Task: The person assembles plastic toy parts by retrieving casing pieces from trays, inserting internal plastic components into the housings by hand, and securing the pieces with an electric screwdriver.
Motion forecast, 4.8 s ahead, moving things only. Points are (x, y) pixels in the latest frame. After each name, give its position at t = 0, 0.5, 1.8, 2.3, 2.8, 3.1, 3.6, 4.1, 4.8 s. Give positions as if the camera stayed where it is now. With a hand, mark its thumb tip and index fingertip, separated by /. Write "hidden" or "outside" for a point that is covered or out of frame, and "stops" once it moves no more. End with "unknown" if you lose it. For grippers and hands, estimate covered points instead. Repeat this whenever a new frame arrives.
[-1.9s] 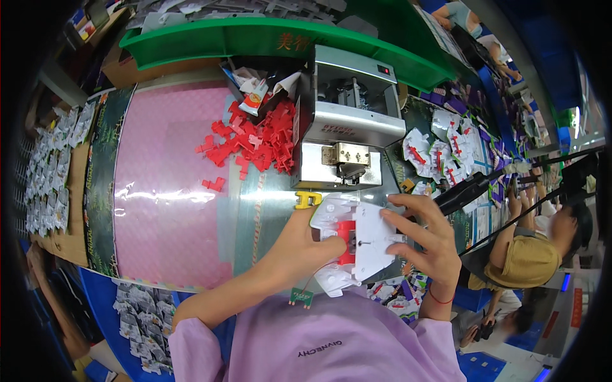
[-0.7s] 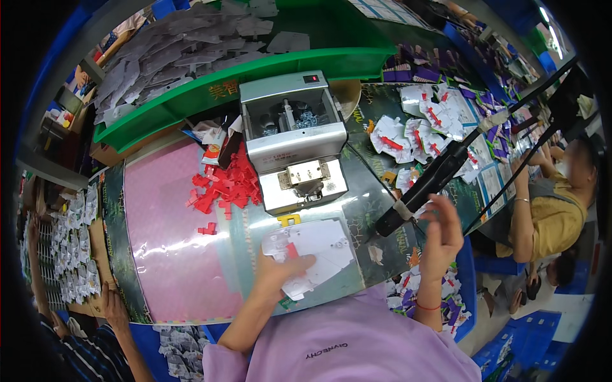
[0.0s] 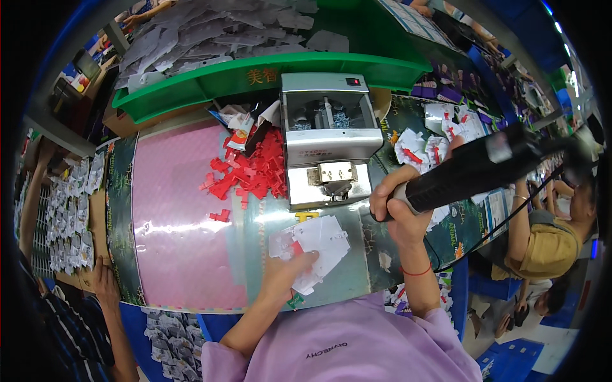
black electric screwdriver: (464, 174) (436, 163) (460, 212) (432, 152) (444, 222) (446, 249) (444, 169) (447, 212) (442, 270)
white toy casing with red inserts: (311, 248) (302, 246) (316, 254) (328, 257) (331, 264) (329, 264) (318, 248) (316, 243) (323, 243)
left hand: (313, 259)/(306, 236) (309, 251)/(300, 234) (322, 260)/(317, 243) (333, 263)/(330, 245) (339, 273)/(335, 247) (340, 273)/(342, 253) (325, 255)/(320, 237) (322, 248)/(318, 232) (330, 254)/(324, 232)
right hand: (383, 193)/(385, 181) (335, 194)/(344, 186) (366, 228)/(366, 211) (345, 207)/(347, 193) (347, 272)/(364, 221) (346, 282)/(380, 208) (344, 193)/(349, 187) (351, 253)/(363, 229) (345, 297)/(409, 227)

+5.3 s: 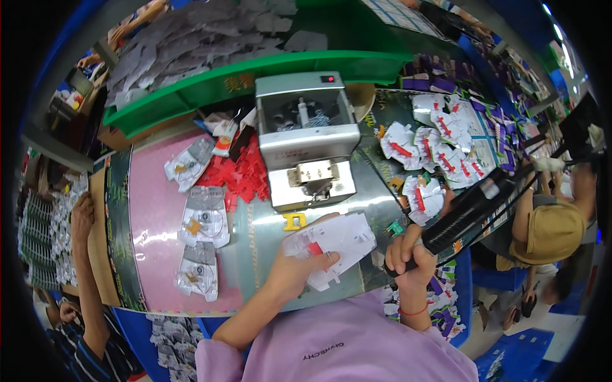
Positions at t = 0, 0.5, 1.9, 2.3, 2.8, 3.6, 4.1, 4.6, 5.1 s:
black electric screwdriver: (461, 215) (451, 227) (419, 211) (428, 205) (433, 190) (438, 186) stops
white toy casing with red inserts: (331, 247) (366, 228) hidden hidden hidden hidden hidden hidden hidden
toy casing with circuit board: hidden hidden (211, 246) (211, 246) (199, 259) (298, 227) (297, 231) (298, 235) (210, 234)
left hand: (339, 257)/(335, 221) (374, 244)/(369, 213) (225, 291)/(226, 284) (213, 282)/(202, 276) (214, 299)/(195, 272) (322, 270)/(311, 237) (316, 274)/(312, 259) (313, 270)/(309, 256) (227, 260)/(218, 231)
right hand: (424, 250)/(413, 239) (407, 246)/(405, 241) (381, 224)/(398, 201) (399, 215)/(405, 198) (404, 204)/(418, 186) (321, 263)/(310, 240) (312, 293)/(299, 289) (314, 307)/(314, 307) (349, 245)/(343, 235)

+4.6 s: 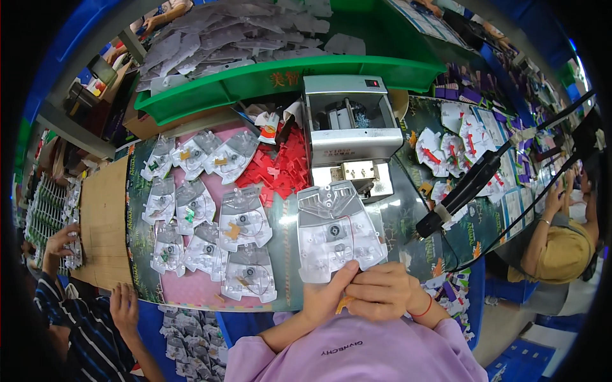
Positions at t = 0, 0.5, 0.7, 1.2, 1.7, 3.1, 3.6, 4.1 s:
toy casing with circuit board: (338, 232) (247, 227) (250, 231) (292, 233) (303, 239) (329, 303) (341, 309) (342, 311)
red plastic insert: (330, 245) (330, 245) (330, 246) (347, 246) (315, 244) (327, 309) (337, 316) (339, 319)
left hand: (350, 266)/(346, 253) (265, 254)/(254, 225) (266, 261)/(254, 232) (309, 258)/(298, 249) (319, 267)/(315, 253) (315, 314)/(314, 288) (329, 318)/(340, 287) (330, 319)/(342, 295)
right hand: (350, 303)/(353, 303) (385, 244)/(382, 234) (356, 259)/(342, 252) (361, 263)/(355, 253) (339, 270)/(327, 253) (299, 210)/(290, 195) (317, 235)/(302, 226) (330, 238)/(314, 227)

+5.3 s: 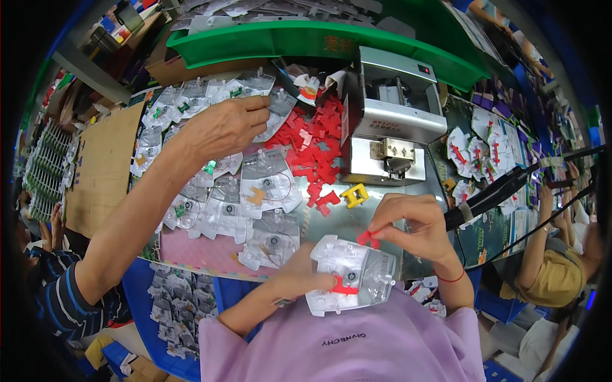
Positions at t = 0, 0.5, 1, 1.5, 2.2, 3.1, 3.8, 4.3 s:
toy casing with circuit board: (351, 276) (370, 282) (368, 273) (360, 252) (349, 250) (353, 227) (372, 229) (386, 232)
red plastic insert: (343, 286) (363, 291) (362, 284) (352, 265) (343, 262) (359, 242) (378, 242) (390, 247)
red plastic insert: (368, 238) (378, 268) (369, 261) (352, 237) (345, 236) (359, 213) (375, 214) (387, 215)
white plastic cover plate: (396, 28) (396, 28) (396, 28) (396, 28) (396, 29) (404, 222) (407, 220) (425, 227)
left hand: (334, 283)/(345, 260) (355, 290)/(367, 263) (351, 269)/(359, 251) (338, 256)/(345, 232) (329, 258)/(332, 229) (352, 230)/(358, 205) (372, 234)/(377, 204) (381, 233)/(388, 214)
right hand: (377, 235)/(372, 229) (370, 266)/(369, 261) (369, 258)/(362, 253) (388, 154)/(366, 133) (406, 26)/(409, 22) (429, 207)/(430, 201) (428, 227)/(425, 212) (441, 229)/(440, 216)

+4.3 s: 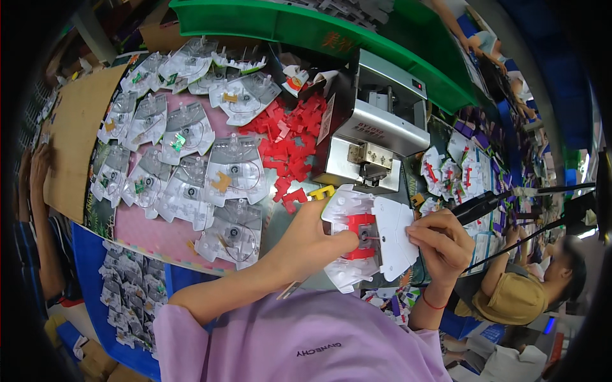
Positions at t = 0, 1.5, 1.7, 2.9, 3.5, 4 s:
black electric screwdriver: (471, 209) (471, 209) (471, 209) (454, 202) (493, 185) (496, 209)
toy casing with circuit board: (356, 238) (347, 248) (350, 244) (325, 238) (313, 222) (317, 223)
white plastic cover plate: (395, 237) (371, 243) (370, 237) (341, 235) (329, 217) (333, 216)
left hand: (351, 238)/(359, 220) (341, 258)/(350, 224) (338, 255)/(352, 214) (332, 245)/(327, 222) (323, 229)/(317, 207) (326, 227)/(317, 209)
right hand: (410, 241)/(412, 228) (364, 292)/(368, 221) (359, 277)/(370, 214) (420, 211)/(435, 198) (394, 167)/(400, 159) (381, 221)/(396, 207)

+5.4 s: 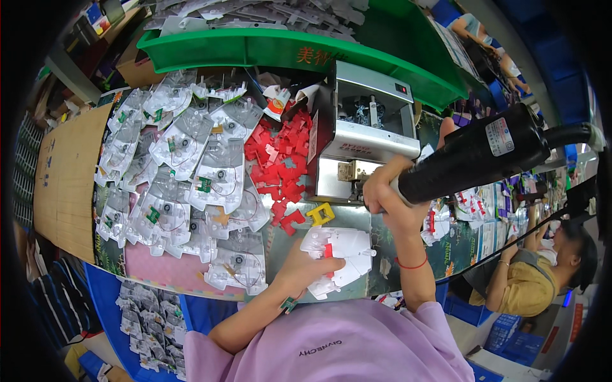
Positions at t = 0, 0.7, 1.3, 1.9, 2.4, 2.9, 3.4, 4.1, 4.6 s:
black electric screwdriver: (469, 158) (451, 278) (497, 231) (466, 243) (441, 314) (492, 288) (505, 262) (454, 245) (457, 244)
toy casing with circuit board: (336, 259) (340, 266) (335, 253) (326, 244) (332, 248) (335, 254) (362, 261) (482, 178) hidden
white plastic cover plate: (351, 255) (357, 270) (350, 246) (341, 237) (350, 241) (352, 246) (377, 260) hidden hidden
left hand: (343, 268)/(338, 242) (351, 273)/(352, 254) (343, 259)/(340, 238) (336, 249)/(331, 230) (342, 257)/(337, 231) (344, 261)/(339, 241) (366, 277)/(375, 240) (483, 188)/(480, 172) (372, 169)/(375, 138)
right hand: (374, 188)/(383, 189) (368, 283)/(451, 215) (402, 221)/(409, 212) (386, 267)/(453, 185) (366, 310)/(450, 257) (408, 309)/(417, 300) (442, 272)/(449, 244) (397, 246)/(402, 244) (413, 238)/(418, 222)

